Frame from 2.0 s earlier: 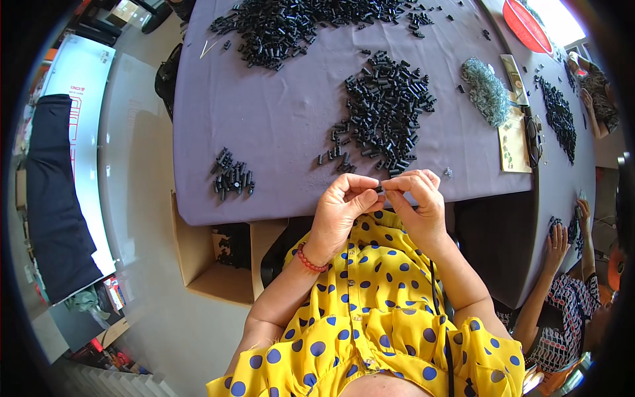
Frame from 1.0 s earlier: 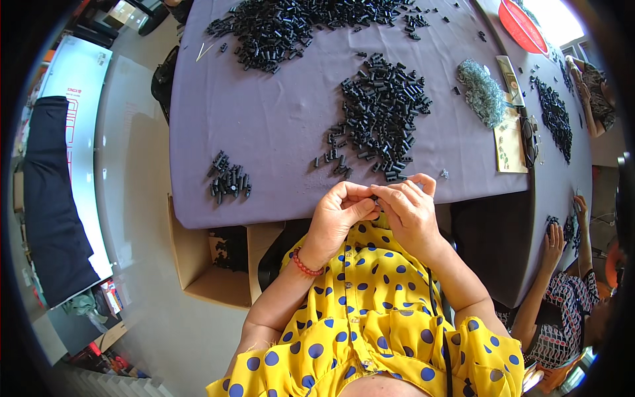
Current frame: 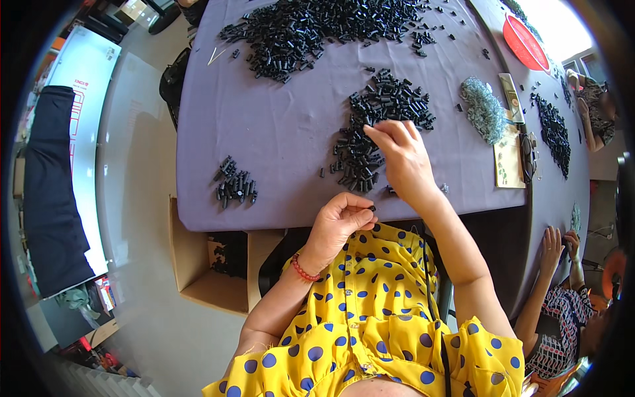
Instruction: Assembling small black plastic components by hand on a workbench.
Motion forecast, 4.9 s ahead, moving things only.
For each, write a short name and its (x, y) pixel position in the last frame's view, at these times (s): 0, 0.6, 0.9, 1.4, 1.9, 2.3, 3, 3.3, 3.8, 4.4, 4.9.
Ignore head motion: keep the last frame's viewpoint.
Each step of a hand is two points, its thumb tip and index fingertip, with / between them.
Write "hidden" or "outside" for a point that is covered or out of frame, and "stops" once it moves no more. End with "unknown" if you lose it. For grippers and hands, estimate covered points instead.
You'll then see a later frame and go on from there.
small black plastic tube: hidden hidden hidden hidden hidden hidden hidden hidden (377, 174) (378, 194) (376, 196)
right hand: (388, 152)/(370, 127) (389, 174)/(368, 148) (395, 188)/(376, 164) (379, 150)/(376, 143) (376, 149)/(371, 140) (369, 144)/(372, 139) (380, 155)/(382, 150) (391, 194)/(382, 187) (385, 177)/(378, 167) (380, 194)/(377, 185) (379, 196)/(374, 190)

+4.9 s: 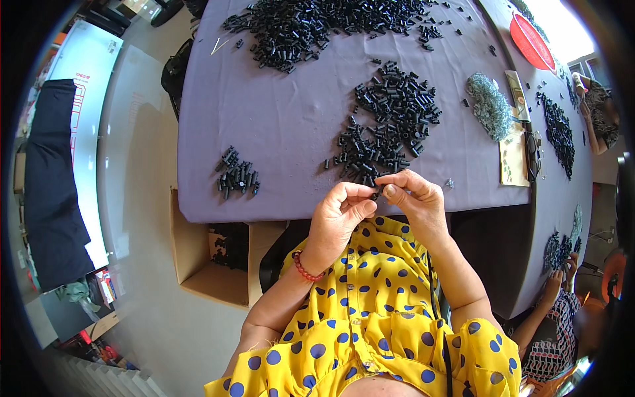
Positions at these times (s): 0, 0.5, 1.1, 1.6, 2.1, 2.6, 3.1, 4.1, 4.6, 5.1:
small black plastic cap: (374, 197) (375, 199) (376, 201) (376, 201) (377, 198) (376, 203) (379, 209) hidden hidden hidden
small black plastic tube: (380, 189) (379, 193) (378, 198) (378, 203) (380, 201) (379, 207) (383, 213) hidden hidden hidden
handful of assembled black plastic parts: (237, 174) (237, 174) (237, 174) (237, 174) (237, 174) (237, 174) (237, 174) (240, 172) (243, 169) (243, 162)
left hand: (372, 203)/(371, 193) (372, 205)/(371, 195) (371, 206)/(370, 199) (367, 201)/(372, 194) (366, 196)/(371, 187) (367, 199)/(370, 185) (370, 207)/(376, 191) (230, 163)/(225, 155) (230, 161)/(226, 154) (229, 158)/(230, 150)
right hand: (383, 188)/(378, 182) (382, 191)/(381, 188) (382, 198)/(381, 193) (375, 212)/(375, 188) (372, 208)/(374, 183) (370, 214)/(375, 188) (371, 220)/(378, 202) (361, 205)/(349, 192) (260, 198)/(250, 141) (247, 170)/(246, 147)

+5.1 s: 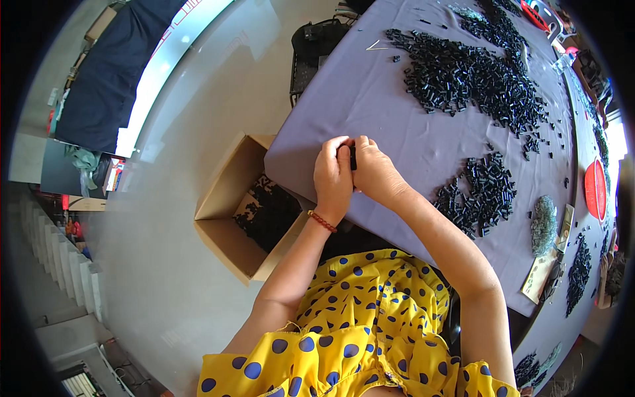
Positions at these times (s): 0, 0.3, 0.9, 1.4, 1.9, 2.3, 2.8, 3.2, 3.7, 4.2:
handful of assembled black plastic parts: (351, 157) (345, 151) (331, 156) (314, 161) (296, 161) (293, 168) (301, 171) stops
left hand: (345, 146)/(346, 140) (338, 140)/(338, 134) (306, 141)/(315, 136) (302, 144)/(312, 143) (279, 145)/(287, 140) (278, 151)/(284, 146) (286, 153)/(295, 147) (290, 154)/(301, 148) stops
right hand: (346, 165)/(356, 146) (338, 158)/(352, 144) (327, 159)/(330, 145) (312, 150)/(314, 141) (330, 156)/(338, 129) (333, 172)/(342, 160) (331, 176)/(344, 174) (331, 176)/(341, 175) (338, 178)/(341, 175) (339, 145)/(352, 149)

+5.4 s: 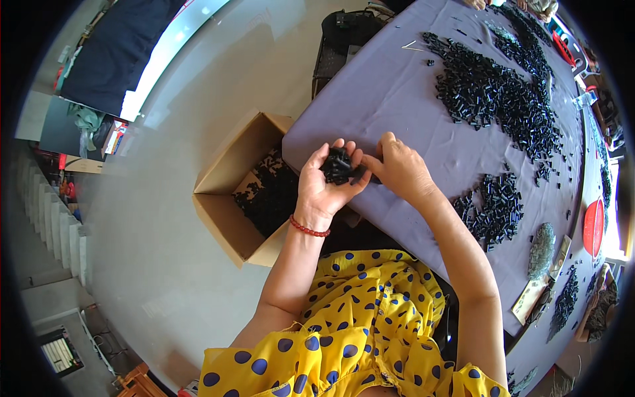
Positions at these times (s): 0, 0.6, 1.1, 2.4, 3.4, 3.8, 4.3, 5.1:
handful of assembled black plastic parts: (337, 166) (334, 163) (335, 164) (292, 157) hidden hidden hidden hidden
left hand: (327, 146)/(338, 143) (322, 142)/(334, 139) (323, 142)/(335, 140) (280, 135)/(290, 134) (346, 178)/(345, 165) (450, 240)/(460, 236) (450, 240)/(457, 237) (433, 262)/(444, 261)
right hand: (367, 155)/(384, 150) (371, 171)/(381, 158) (376, 186)/(381, 175) (415, 182)/(412, 177) (488, 243)/(484, 239) (473, 270)/(469, 267) (456, 272)/(467, 260) (444, 212)/(449, 202)

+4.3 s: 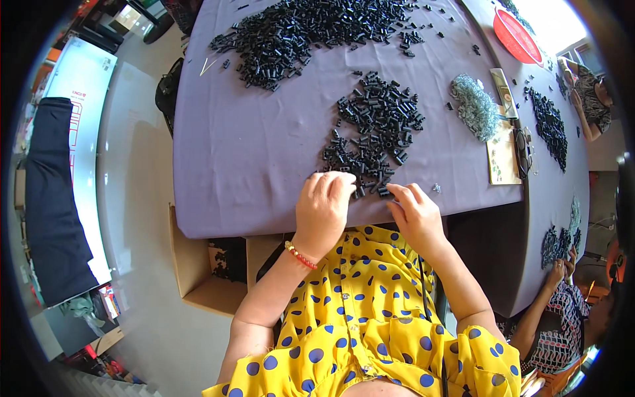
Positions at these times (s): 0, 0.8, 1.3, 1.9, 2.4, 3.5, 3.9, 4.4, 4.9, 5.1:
left hand: (352, 188)/(353, 181) (357, 217)/(367, 207) (343, 181)/(346, 175) (366, 217)/(371, 204) (360, 198)/(364, 188) (364, 198)/(369, 189) (362, 194)/(363, 183) (371, 206)/(370, 197) (374, 210)/(372, 202) (382, 211)/(382, 202)
right hand: (392, 204)/(391, 187) (325, 172)/(321, 160) (358, 161)/(364, 155) (410, 195)/(415, 174) (383, 195)/(389, 170) (401, 177)/(399, 166) (431, 183)/(432, 173) (435, 199)/(436, 186) (423, 193)/(427, 189) (416, 195)/(418, 193)

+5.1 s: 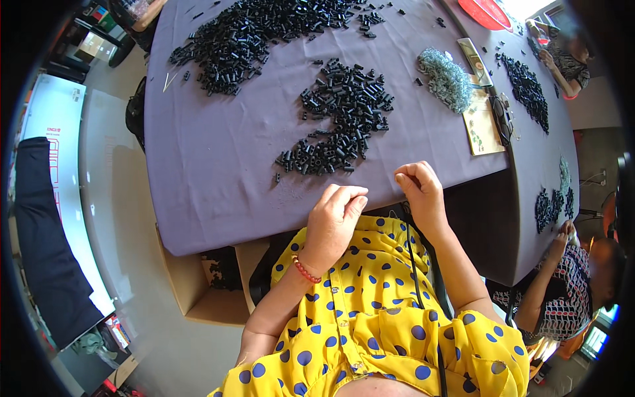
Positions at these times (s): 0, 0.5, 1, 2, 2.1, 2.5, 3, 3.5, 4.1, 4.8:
small black plastic cap: hidden hidden hidden hidden hidden (315, 198) (313, 199) (327, 194) (339, 197) (334, 197)
tiny metal spring: hidden (360, 195) (353, 201) (330, 198) (330, 198) (328, 196) (343, 194) (342, 190) (342, 194) hidden
left hand: (363, 199)/(361, 190) (358, 196)/(359, 201) (347, 198)/(349, 206) (325, 187)/(327, 188) (318, 186)/(321, 184) (302, 190)/(314, 187) (302, 197)/(316, 185) (324, 199)/(322, 188) (331, 198)/(331, 190) unknown
right hand: (396, 177)/(397, 175) (365, 193)/(363, 195) (355, 195)/(359, 199) (360, 184)/(360, 178) (363, 186)/(360, 178) (345, 205)/(332, 193) (347, 195)/(346, 189) (347, 195)/(345, 183) (349, 196)/(341, 179) (362, 159)/(361, 151)

